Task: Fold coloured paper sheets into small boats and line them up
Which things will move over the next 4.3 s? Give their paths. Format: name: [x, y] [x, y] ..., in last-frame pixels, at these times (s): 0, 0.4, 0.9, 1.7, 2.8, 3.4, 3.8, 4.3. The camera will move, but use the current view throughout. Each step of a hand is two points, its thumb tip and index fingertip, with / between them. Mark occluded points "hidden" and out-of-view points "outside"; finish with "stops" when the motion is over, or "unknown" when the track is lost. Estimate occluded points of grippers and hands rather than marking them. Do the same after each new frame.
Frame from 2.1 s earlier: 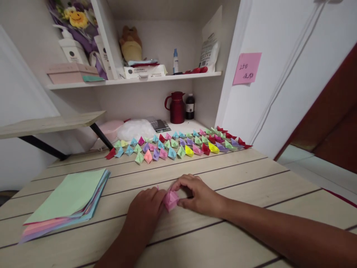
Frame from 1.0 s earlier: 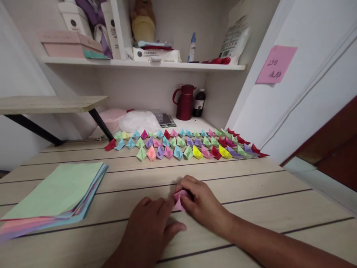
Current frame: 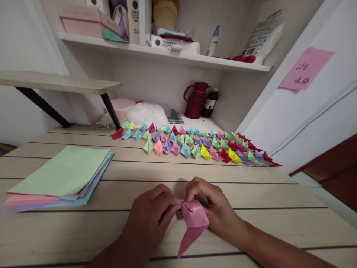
pink folded paper: [194, 220] [196, 217] [188, 199] [180, 193] [181, 198] stops
left hand: [177, 204]/[181, 210] [181, 209]/[182, 205] [174, 195]/[176, 186] [173, 198]/[170, 199] [159, 204]/[173, 195] [173, 192]/[173, 198] [172, 192]/[178, 193] [170, 192]/[171, 193]
right hand: [186, 203]/[190, 205] [191, 210]/[189, 209] [189, 197]/[187, 195] [185, 189]/[188, 190] [189, 204]/[186, 206] [187, 190]/[187, 193] [185, 190]/[187, 193] [183, 187]/[188, 191]

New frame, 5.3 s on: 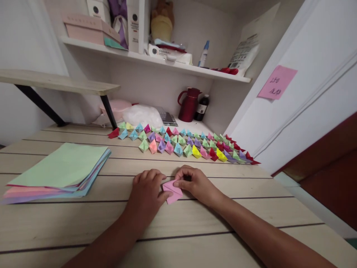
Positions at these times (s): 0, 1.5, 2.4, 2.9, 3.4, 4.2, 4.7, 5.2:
pink folded paper: [172, 191] [177, 186] [169, 183] [169, 183] [169, 187] [170, 182] [171, 184] [190, 160]
left hand: [167, 191]/[166, 181] [169, 186]/[173, 184] [164, 183]/[162, 190] [163, 183]/[158, 185] [166, 188]/[170, 182] [161, 182]/[162, 185] [169, 188]/[168, 186] [193, 167]/[192, 172]
right hand: [174, 184]/[176, 184] [180, 186]/[181, 188] [174, 184]/[175, 186] [174, 182]/[172, 179] [174, 192]/[168, 184] [171, 188]/[167, 180] [173, 184]/[171, 185] [194, 163]/[197, 163]

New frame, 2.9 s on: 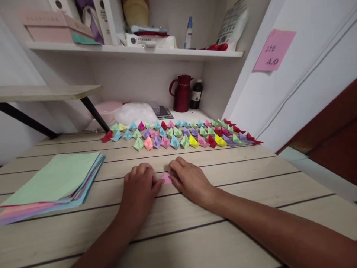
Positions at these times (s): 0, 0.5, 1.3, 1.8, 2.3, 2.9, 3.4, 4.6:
pink folded paper: [166, 179] [166, 183] [167, 178] [167, 180] [180, 153] [177, 157] [193, 156] [189, 166]
left hand: [160, 180]/[155, 183] [163, 185]/[167, 177] [158, 179]/[160, 181] [165, 185]/[165, 182] [185, 160]/[186, 165] [187, 163]/[185, 169] [193, 164]/[192, 169] [190, 165]/[186, 153]
right hand: [171, 177]/[168, 175] [171, 187]/[165, 180] [169, 183]/[164, 176] [169, 180]/[167, 181] [183, 156]/[188, 156] [186, 161]/[185, 164] [197, 150]/[194, 156] [189, 156]/[188, 165]

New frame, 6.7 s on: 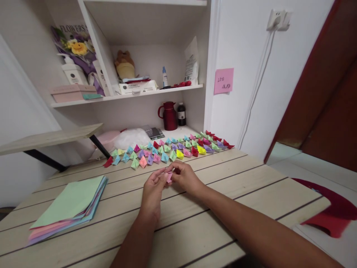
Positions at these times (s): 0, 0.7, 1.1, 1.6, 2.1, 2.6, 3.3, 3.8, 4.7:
left hand: [169, 174]/[166, 169] [165, 174]/[162, 169] [165, 173]/[161, 168] [164, 173]/[163, 176] [166, 176]/[166, 176] [171, 176]/[170, 181] [164, 176]/[164, 176] [168, 179]/[166, 174] [169, 180]/[168, 179]
right hand: [169, 176]/[167, 174] [167, 169]/[166, 176] [166, 174]/[170, 177] [163, 176]/[169, 181] [166, 177]/[165, 174] [169, 172]/[172, 174] [171, 179]/[171, 178] [173, 184]/[171, 173] [172, 182]/[172, 178]

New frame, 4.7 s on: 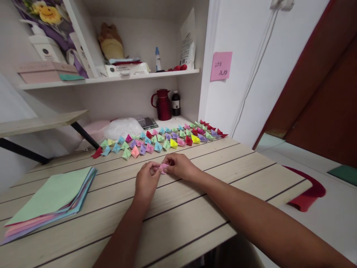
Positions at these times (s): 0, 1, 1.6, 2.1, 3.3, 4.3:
right hand: [165, 171]/[164, 167] [165, 167]/[165, 167] [165, 167]/[165, 168] [167, 165]/[167, 166] [165, 168]/[167, 169] [163, 169]/[159, 160]

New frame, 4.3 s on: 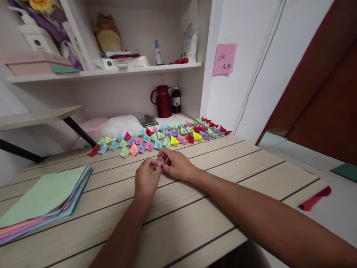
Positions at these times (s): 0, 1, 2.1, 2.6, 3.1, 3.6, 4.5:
pink folded paper: [160, 164] [162, 168] [164, 172] [163, 172] [161, 171] [163, 172] [167, 172]
left hand: [160, 165]/[159, 167] [162, 168]/[161, 168] [161, 177]/[160, 170] [157, 176]/[159, 172] [152, 173]/[159, 170] [155, 174]/[161, 171] [163, 167]/[163, 174]
right hand: [163, 167]/[159, 158] [167, 166]/[163, 165] [168, 169]/[164, 170] [168, 167]/[164, 170] [164, 169]/[161, 168] [166, 172]/[164, 169] [168, 171]/[166, 172]

